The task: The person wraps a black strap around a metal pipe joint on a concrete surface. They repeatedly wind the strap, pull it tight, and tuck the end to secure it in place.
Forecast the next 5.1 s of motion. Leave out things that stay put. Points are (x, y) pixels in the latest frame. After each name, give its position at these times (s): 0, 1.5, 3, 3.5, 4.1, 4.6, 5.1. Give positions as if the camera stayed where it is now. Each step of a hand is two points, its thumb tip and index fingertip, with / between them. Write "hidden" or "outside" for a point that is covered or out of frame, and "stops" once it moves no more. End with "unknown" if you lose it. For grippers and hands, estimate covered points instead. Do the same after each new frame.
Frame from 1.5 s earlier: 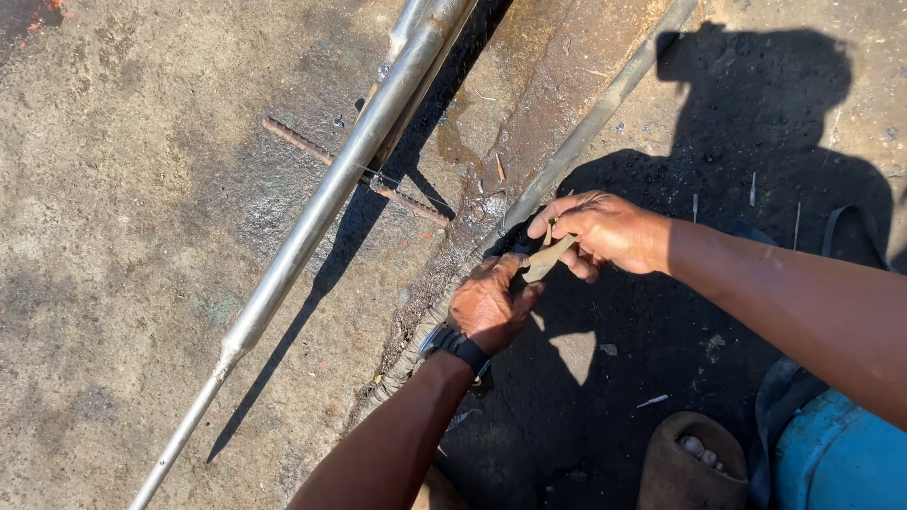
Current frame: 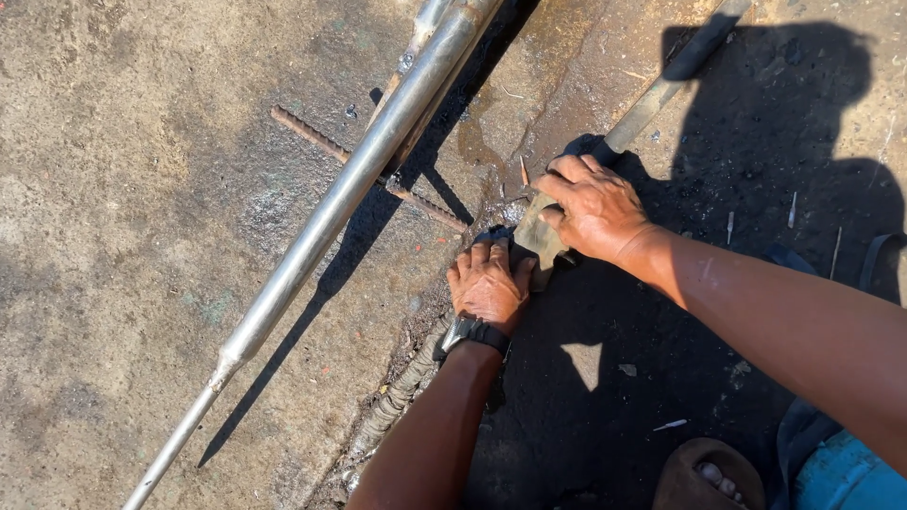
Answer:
tan rubber patch: (539, 231) (524, 248) (538, 223) (532, 220) (537, 215) stops
long dull gray pipe: (624, 132) (612, 154) (587, 168) (584, 166) (592, 161) stops
left hand: (534, 264)/(504, 245) (513, 276)/(493, 268) (518, 282)/(520, 256) (535, 259)/(505, 242) (521, 229)/(505, 228) (514, 225)/(510, 237) (536, 263)/(511, 228)
right hand: (547, 216)/(544, 189) (551, 250)/(531, 233) (554, 229)/(565, 190) (553, 219)/(557, 209) (552, 224)/(554, 215) (548, 223)/(556, 214) (559, 228)/(558, 217)

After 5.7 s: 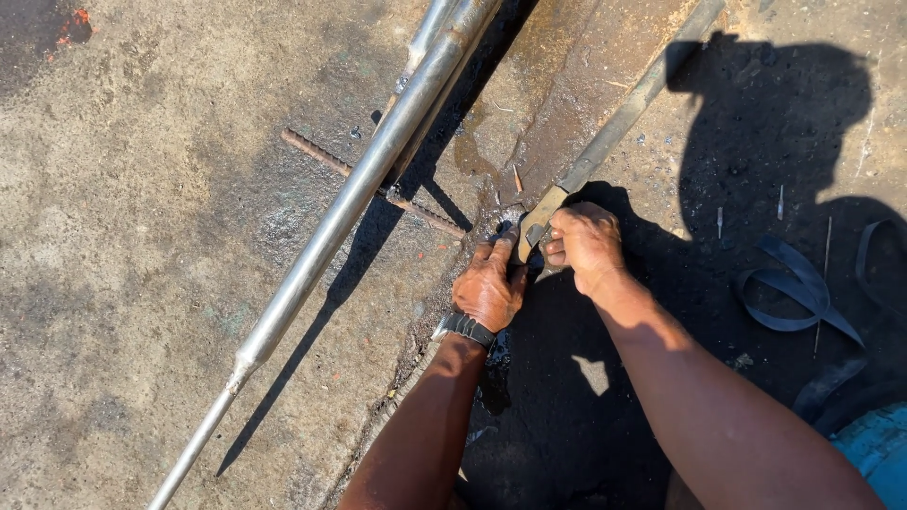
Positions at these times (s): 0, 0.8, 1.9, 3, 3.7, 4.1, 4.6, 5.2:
tan rubber patch: (540, 218) (541, 226) (537, 229) (536, 233) (528, 230) (525, 228) (524, 228) (539, 221)
long dark gray rubber strap: (794, 290) (794, 290) (794, 290) (794, 290) (770, 272) (747, 328) (715, 322) (684, 369)
left hand: (525, 269)/(513, 225) (519, 252)/(514, 253) (533, 271)/(515, 252) (521, 257)/(518, 267) (513, 264)/(502, 280) (509, 265)/(504, 273) (504, 266)/(500, 270) (514, 258)/(492, 244)
right hand: (552, 219)/(553, 220) (552, 206)/(560, 217) (541, 210)/(556, 215) (653, 213)/(664, 191) (739, 331)/(730, 294) (785, 243)/(797, 247) (712, 250)/(692, 236) (522, 267)/(523, 263)

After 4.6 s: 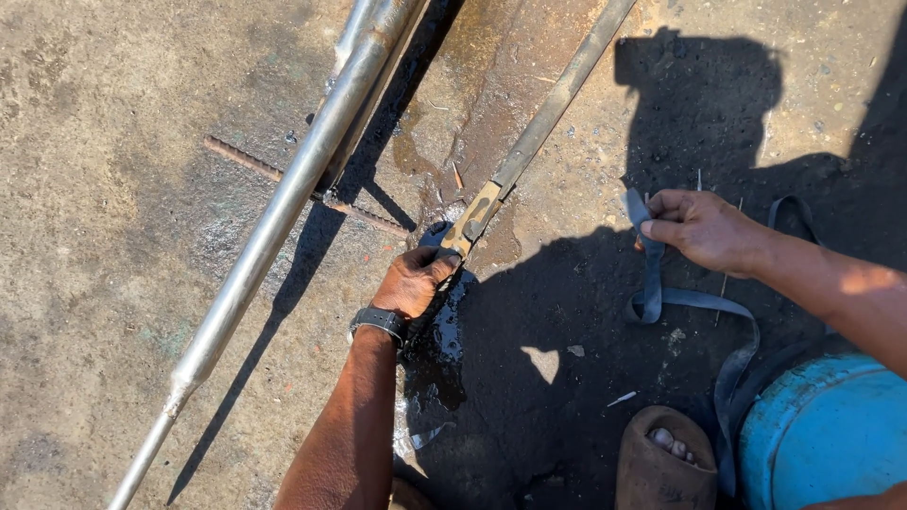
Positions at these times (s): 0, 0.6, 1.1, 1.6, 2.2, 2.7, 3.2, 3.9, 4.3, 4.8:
tan rubber patch: (475, 218) (488, 210) (491, 210) (492, 209) (489, 226) (487, 242) (491, 218) (502, 213) (500, 206) (488, 211)
long dark gray rubber strap: (655, 295) (630, 342) (532, 332) (611, 343) (534, 293) (511, 273) (425, 117) (421, 87) (413, 112) (390, 113)
long dull gray pipe: (517, 157) (528, 149) (532, 149) (535, 148) (530, 146) (541, 138) (524, 160) (537, 153) (531, 150) (522, 154)
left hand: (457, 257)/(455, 262) (466, 249)/(445, 237) (481, 248)/(467, 239) (476, 252)/(469, 242) (474, 258)/(470, 248) (474, 250)/(474, 256) (467, 246)/(468, 251) (458, 249)/(473, 242) (462, 256)/(473, 245) (472, 264)/(454, 259)
right hand: (650, 228)/(633, 216) (478, 258)/(479, 254) (479, 251)/(481, 255) (520, 274)/(528, 291) (421, 214)/(428, 229) (454, 235)/(463, 226) (683, 166)/(641, 157) (473, 254)/(457, 219) (496, 281)/(508, 301) (529, 304)/(547, 295)

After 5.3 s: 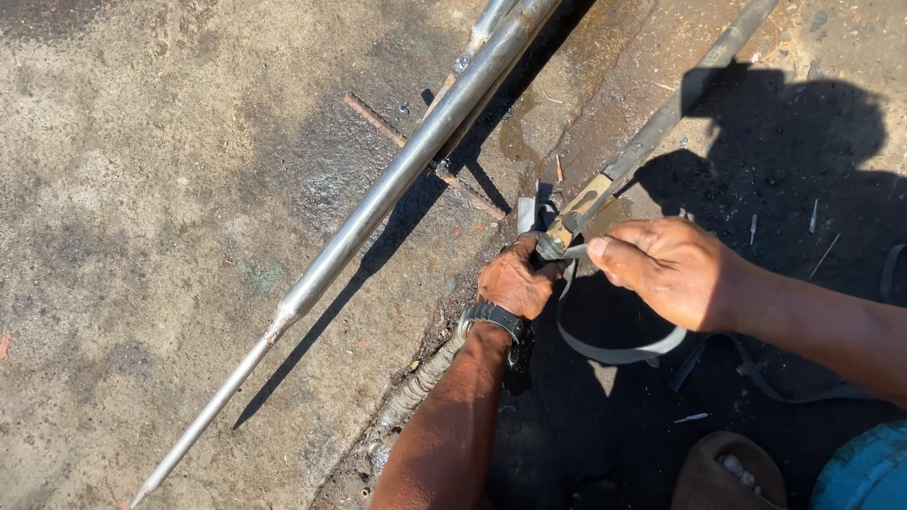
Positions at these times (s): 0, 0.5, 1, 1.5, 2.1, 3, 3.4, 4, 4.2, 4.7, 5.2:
long dark gray rubber strap: (602, 351) (569, 261) (665, 187) (720, 88) (657, 126) (580, 124) (576, 115) (595, 136) (592, 150) (583, 137) (640, 216)
long dull gray pipe: (628, 156) (634, 155) (634, 164) (636, 153) (626, 161) (635, 156) (650, 136) (618, 165) (624, 163) (613, 159) (622, 164)
left hand: (565, 266)/(545, 256) (559, 276)/(535, 232) (568, 269)/(548, 246) (567, 261)/(551, 239) (564, 266)/(546, 243) (568, 266)/(534, 227) (560, 269)/(544, 236) (556, 269)/(541, 239) (556, 268)/(543, 237) (553, 262)/(540, 237) (561, 264)/(542, 244)
right hand: (590, 244)/(608, 283) (495, 184)/(504, 201) (727, 176)/(738, 163) (639, 268)/(618, 243) (590, 289)/(609, 310) (514, 188)/(526, 197) (573, 230)/(581, 222) (679, 165)/(666, 156) (590, 265)/(585, 233) (567, 256)/(570, 266) (608, 314)/(639, 349)

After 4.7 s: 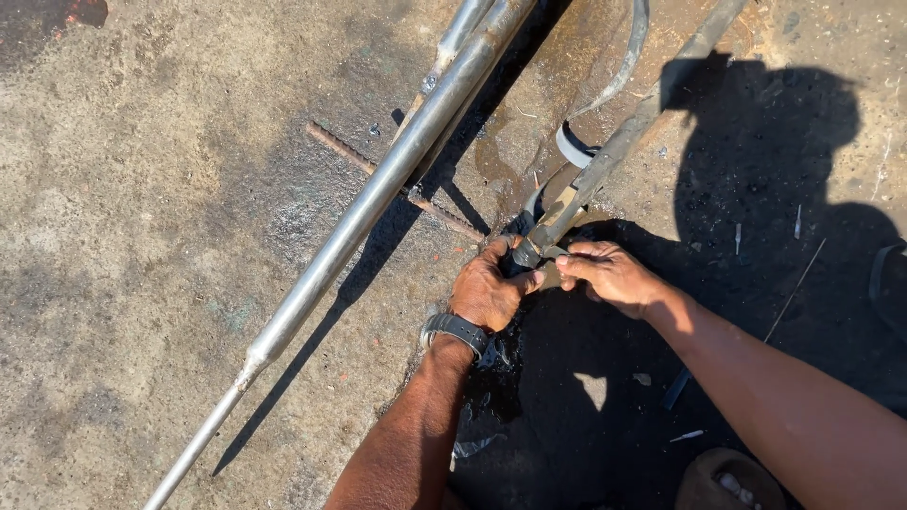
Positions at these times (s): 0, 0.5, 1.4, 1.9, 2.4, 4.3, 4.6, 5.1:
long dark gray rubber strap: (570, 142) (630, 225) (572, 262) (616, 80) (599, 109) (584, 103) (517, 114) (608, 231)
long dull gray pipe: (601, 166) (610, 172) (629, 163) (613, 171) stops
left hand: (545, 272)/(531, 246) (554, 275)/(533, 255) (562, 281)/(543, 248) (558, 280)/(540, 251) (553, 276)/(540, 252) (559, 272)/(543, 240) (554, 279)/(537, 249) (553, 270)/(544, 249)
right hand: (559, 262)/(563, 271) (603, 326)/(636, 361) (502, 191)/(520, 207) (777, 153)/(789, 135) (554, 270)/(542, 261) (622, 17)/(640, 27) (572, 264)/(572, 225) (645, 318)/(652, 289)

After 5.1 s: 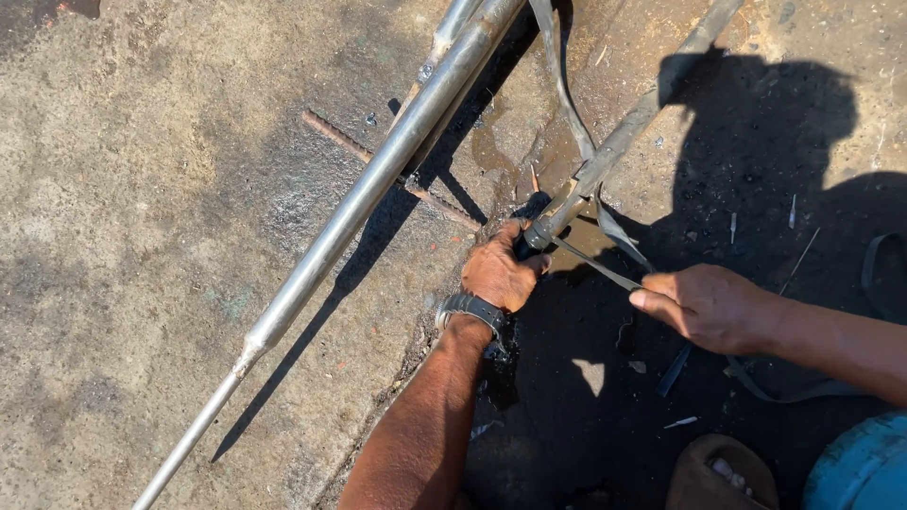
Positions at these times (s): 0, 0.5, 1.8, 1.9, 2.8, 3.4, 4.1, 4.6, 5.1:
long dark gray rubber strap: (602, 220) (610, 256) (768, 302) (605, 271) (566, 234) (557, 183) (547, 119) (630, 271) (581, 248)
long dull gray pipe: (604, 159) (606, 157) (601, 152) (603, 159) (618, 146) (619, 153) (608, 159) (614, 151) (627, 145)
left hand: (548, 257)/(539, 236) (551, 258)/(543, 237) (553, 258)/(536, 238) (552, 262)/(536, 240) (565, 257)/(545, 219) (565, 257)/(550, 229) (559, 256)/(542, 228) (564, 253)/(551, 221) (570, 267)/(547, 221)
right hand: (639, 303)/(645, 277) (714, 303)/(694, 281) (588, 267)/(590, 278) (643, 299)/(659, 321) (502, 183)/(514, 190) unknown

